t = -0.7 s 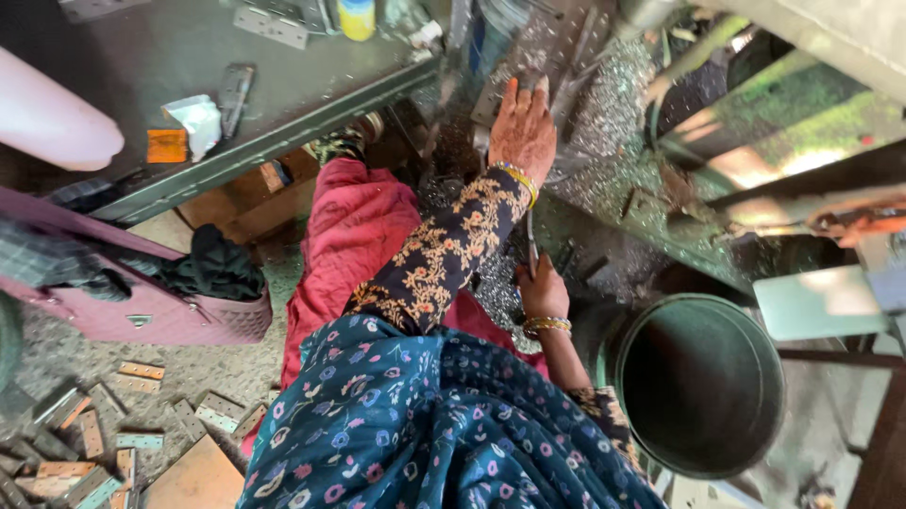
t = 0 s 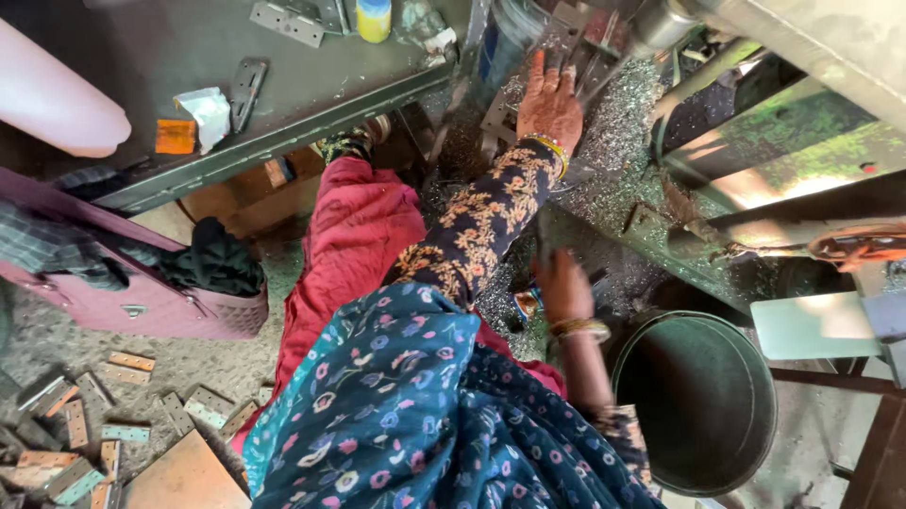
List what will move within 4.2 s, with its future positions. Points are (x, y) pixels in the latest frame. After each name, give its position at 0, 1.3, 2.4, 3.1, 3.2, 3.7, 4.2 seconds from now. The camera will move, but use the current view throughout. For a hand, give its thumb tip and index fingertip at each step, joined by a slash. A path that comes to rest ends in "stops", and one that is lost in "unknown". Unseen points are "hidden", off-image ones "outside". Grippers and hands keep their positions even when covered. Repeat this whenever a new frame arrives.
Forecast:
metal machine lever handle: (542, 238) (568, 233) (537, 251) (533, 251) (535, 246) (546, 235) (547, 226)
flat metal hinge plate: (559, 40) (546, 59) (545, 64) (544, 63) (541, 55) (547, 47) (538, 47)
left hand: (564, 109)/(560, 101) (591, 117)/(590, 103) (563, 121)/(554, 124) (556, 123)/(550, 115) (554, 119)/(548, 114) (569, 93)/(568, 66) (530, 105)/(533, 77)
right hand: (531, 269)/(545, 267) (595, 205)/(614, 191) (526, 267)/(542, 271) (524, 266)/(538, 270) (526, 265)/(540, 266) (530, 265)/(549, 265) (553, 258)/(567, 242)

